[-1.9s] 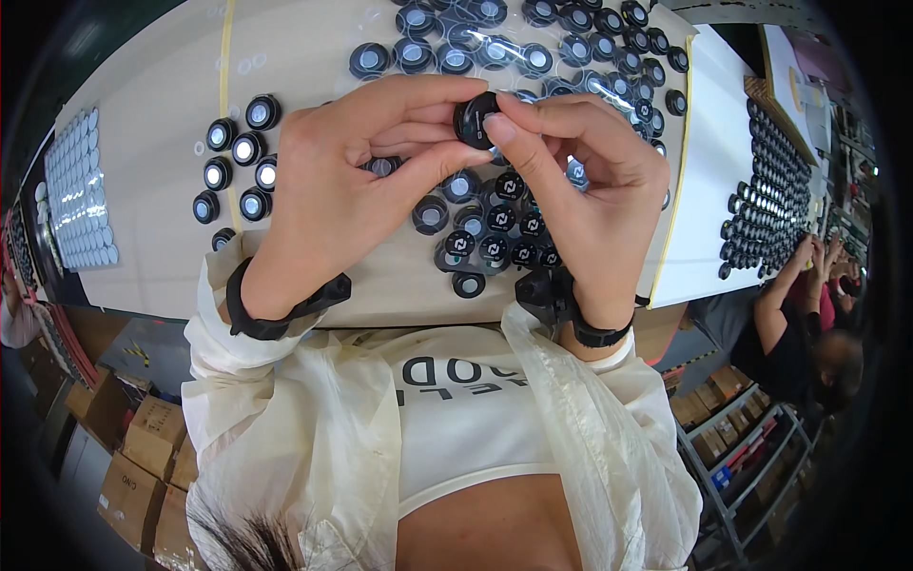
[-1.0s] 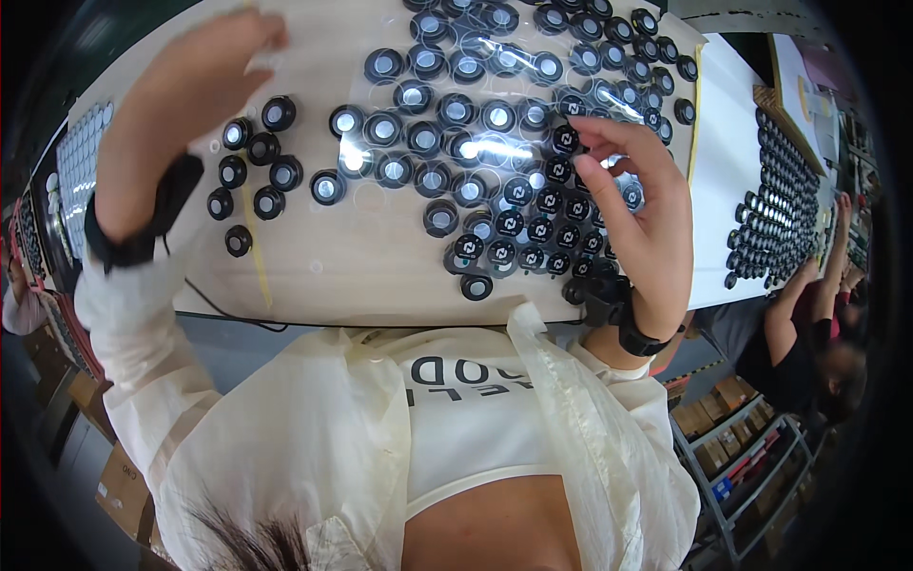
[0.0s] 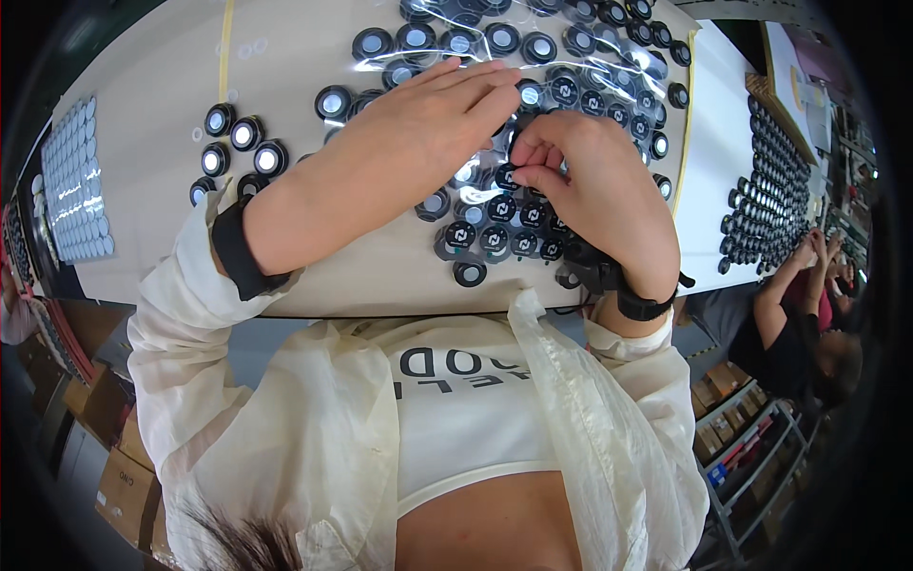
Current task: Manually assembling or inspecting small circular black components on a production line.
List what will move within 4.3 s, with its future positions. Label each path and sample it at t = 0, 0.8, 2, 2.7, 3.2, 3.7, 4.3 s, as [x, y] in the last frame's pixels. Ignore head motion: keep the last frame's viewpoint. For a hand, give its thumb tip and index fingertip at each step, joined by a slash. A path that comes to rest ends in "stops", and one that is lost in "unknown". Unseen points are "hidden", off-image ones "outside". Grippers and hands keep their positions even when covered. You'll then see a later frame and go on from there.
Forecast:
clear sheet of round black stickers: [496, 140] [496, 140] [496, 140] [463, 138] [455, 96] [481, 84] hidden
round black component: [403, 95] [473, 83] [483, 91] hidden hidden hidden hidden
round black logo sticker: [508, 176] [524, 97] [495, 86] hidden hidden hidden hidden
bunch of round black components: [459, 228] [459, 228] [459, 228] [459, 228] [470, 220] [406, 166] [396, 160]
left hand: [481, 138]/[513, 93] [442, 36]/[487, 35] [453, 125]/[481, 56] outside [537, 296]/[591, 278] [469, 246]/[518, 222] [312, 71]/outside
right hand: [527, 172]/[528, 160] [544, 118]/[553, 74] [507, 102]/[512, 72] [520, 221]/[548, 105] [537, 154]/[554, 55] [591, 190]/[609, 115] unknown

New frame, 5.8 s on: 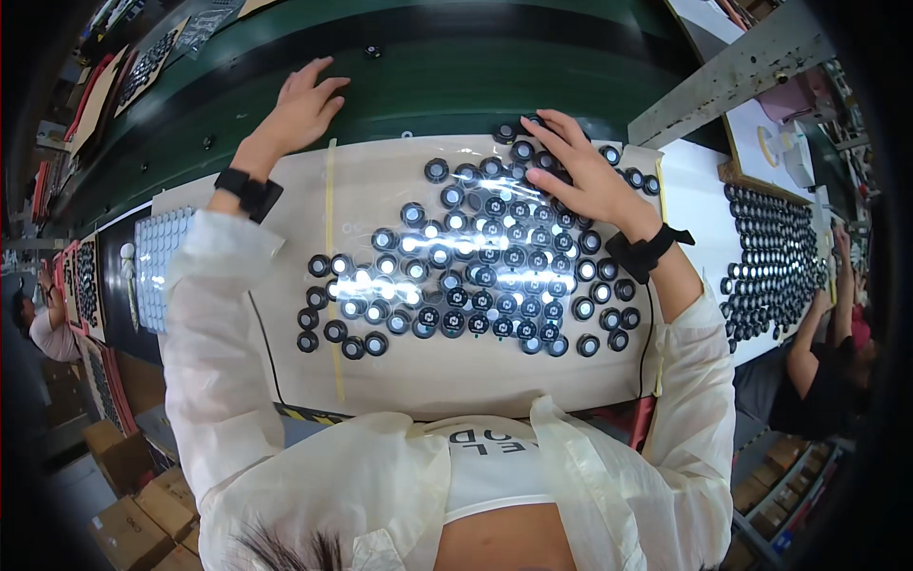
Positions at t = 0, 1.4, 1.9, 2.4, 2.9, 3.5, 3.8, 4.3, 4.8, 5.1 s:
clear sheet of round black stickers: [456, 243] [463, 258] [490, 253] [456, 266] [476, 257] [481, 260] [488, 260] [477, 236] [519, 227] [516, 245]
bunch of round black components: hidden hidden hidden hidden [732, 280] [713, 278] [635, 256] [603, 241] hidden hidden
bunch of round black components: hidden hidden hidden hidden hidden [755, 322] [755, 322] [719, 334] [632, 269] hidden
left hand: [341, 102]/[347, 83] [419, 184]/[390, 162] [449, 164]/[431, 163] [380, 183]/[373, 185] [409, 167]/[412, 172] [399, 169]/[403, 162] [417, 162]/[403, 160] [379, 154]/[367, 154] [309, 153]/[335, 131] [438, 130]/[445, 137]
right hand: [534, 174]/[529, 123] [597, 269]/[596, 165] [583, 309]/[585, 209] [570, 269]/[565, 183] [603, 232]/[597, 165] [706, 291]/[723, 257] [621, 278]/[636, 229] [711, 337]/[745, 307] [625, 289]/[640, 237] [603, 271]/[608, 217]

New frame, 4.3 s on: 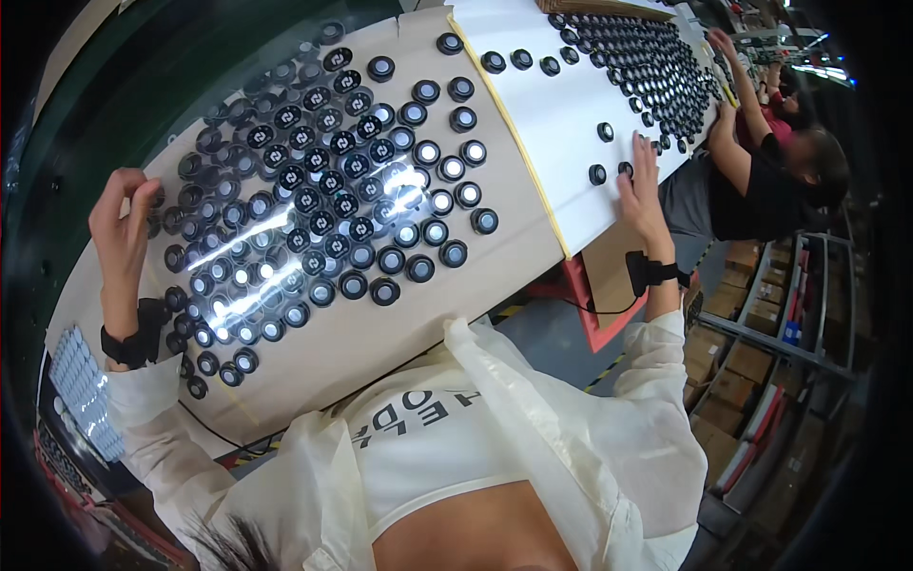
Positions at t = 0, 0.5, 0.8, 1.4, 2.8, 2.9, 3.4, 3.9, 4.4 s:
clear sheet of round black stickers: [274, 197] [265, 167] [280, 188] [290, 215] stops
round black component: hidden hidden hidden [206, 116] [206, 116] [206, 105] [281, 146] [299, 150] [301, 148]
round black logo sticker: hidden hidden hidden [332, 122] [329, 150] [322, 144] [315, 143] stops
bunch of round black components: [613, 167] [459, 139] hidden hidden hidden hidden hidden hidden hidden
left hand: [151, 179]/[143, 187] [60, 242]/[72, 203] [166, 126]/[186, 125] [322, 189]/[302, 117] [212, 124]/[215, 100] [211, 109]/[216, 88] [288, 177]/[301, 120] [298, 188]/[293, 130] [299, 182]/[293, 128]
right hand: [606, 173]/[631, 130] [467, 165]/[457, 103] [427, 158]/[402, 99] [350, 121]/[329, 105] [346, 156]/[347, 127] [336, 151]/[335, 121] [329, 148]/[322, 120] [326, 147]/[315, 127] [324, 145]/[317, 124]

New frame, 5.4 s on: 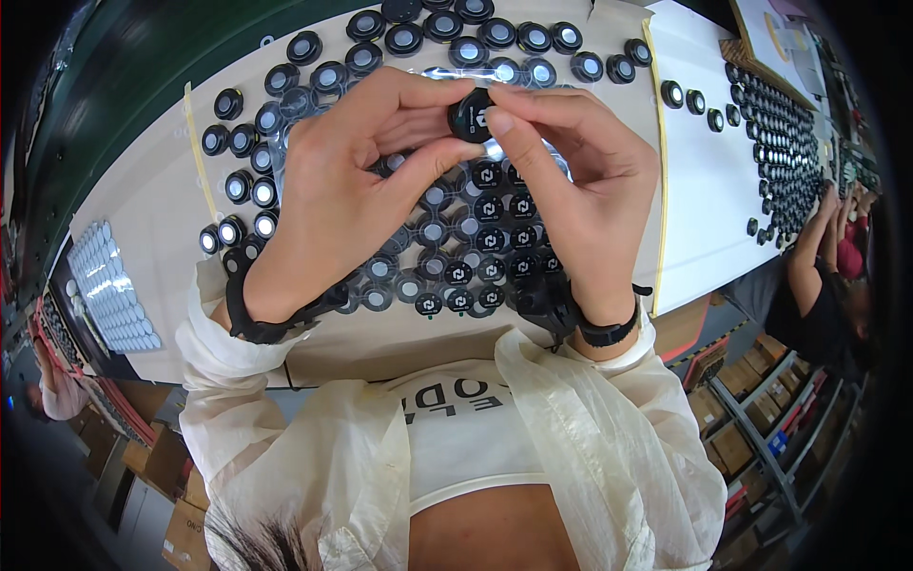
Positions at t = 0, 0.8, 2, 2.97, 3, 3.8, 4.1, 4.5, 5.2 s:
round black component: [401, 7] [401, 7] hidden [396, 10] [396, 8] [482, 133] [481, 126] [464, 114] hidden
round black logo sticker: hidden [585, 109] [571, 104] [520, 168] [526, 159] [493, 134] [488, 126] [470, 114] hidden
left hand: [458, 150]/[460, 93] outside [504, 116]/[554, 84] [333, 27]/outside [347, 35]/outside [455, 166]/[474, 85] [458, 159]/[472, 81] [452, 141]/[460, 69] [281, 30]/outside
right hand: [499, 125]/[501, 94] [606, 109]/[616, 76] [575, 116]/[590, 100] [541, 182]/[550, 154] [540, 180]/[550, 149] [522, 141]/[515, 103] [507, 138]/[506, 105] [495, 126]/[496, 95] [599, 154]/[593, 115]

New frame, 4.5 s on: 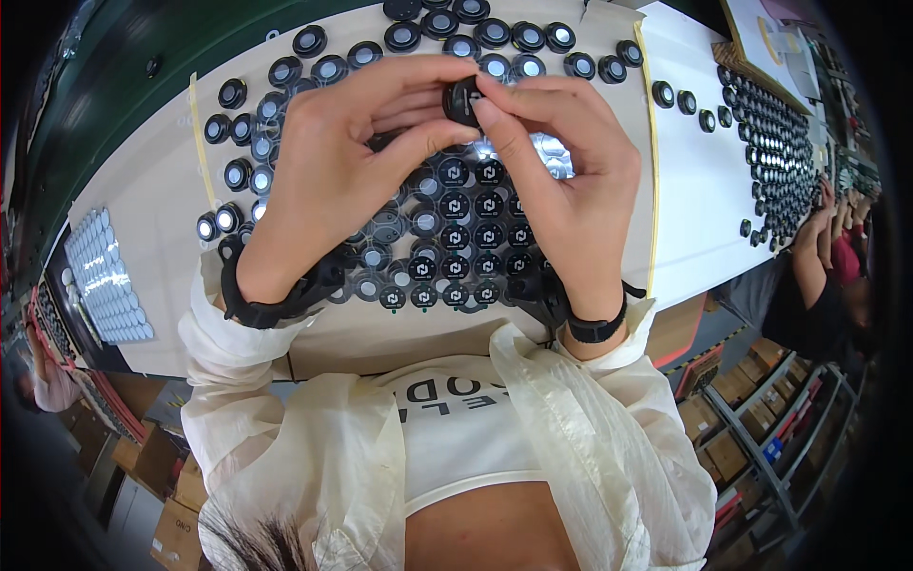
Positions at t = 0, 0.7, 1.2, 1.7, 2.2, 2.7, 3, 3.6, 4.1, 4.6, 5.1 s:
round black component: hidden hidden hidden [528, 124] [514, 124] [487, 124] [492, 129] [464, 95] hidden hidden hidden
round black logo sticker: hidden [551, 144] [551, 144] [552, 144] [553, 152] [500, 138] [502, 132] [474, 96] hidden hidden hidden
left hand: [452, 129]/[461, 62] [291, 24]/outside [446, 118]/[485, 80] [494, 158]/[520, 121] [492, 111]/[526, 94] [464, 161]/[489, 90] [470, 159]/[494, 87] [452, 125]/[469, 62] outside [411, 16]/outside [456, 132]/[484, 97]
right hand: [493, 116]/[495, 87] [593, 149]/[588, 111] [562, 142]/[559, 123] [560, 145]/[563, 127] [568, 159]/[577, 137] [525, 147]/[517, 117] [529, 137]/[520, 107] [490, 151]/[492, 93] [590, 123]/[585, 90] [519, 145]/[516, 112] [505, 140]/[508, 114]

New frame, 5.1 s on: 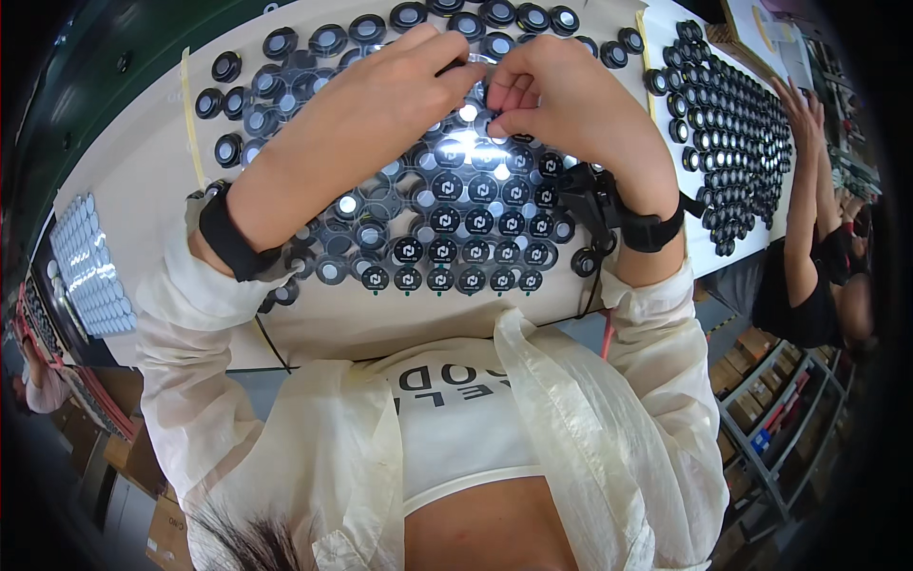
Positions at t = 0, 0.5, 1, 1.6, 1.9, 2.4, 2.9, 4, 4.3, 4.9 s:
round black component: [452, 67] [455, 80] [460, 98] [469, 98] [470, 98] [470, 97] [454, 87] hidden hidden hidden
round black logo sticker: [495, 121] [487, 163] [501, 121] [480, 97] [478, 98] [479, 97] [462, 88] hidden hidden hidden
round black component: hidden hidden [386, 127] hidden hidden hidden hidden hidden hidden [497, 113]
left hand: [448, 108]/[478, 73] [457, 105]/[481, 68] [451, 142]/[480, 70] [459, 135]/[461, 59] [459, 135]/[466, 61] [458, 133]/[467, 61] [440, 112]/[456, 49] [480, 127]/[511, 101] [484, 129]/[511, 102] [491, 84]/[521, 94]
right hand: [497, 118]/[501, 92] [514, 158]/[519, 153] [514, 142]/[521, 106] [503, 108]/[498, 75] [503, 113]/[499, 84] [501, 112]/[497, 84] [480, 112]/[482, 75] [527, 144]/[534, 124] [531, 144]/[541, 124] [546, 168]/[557, 145]

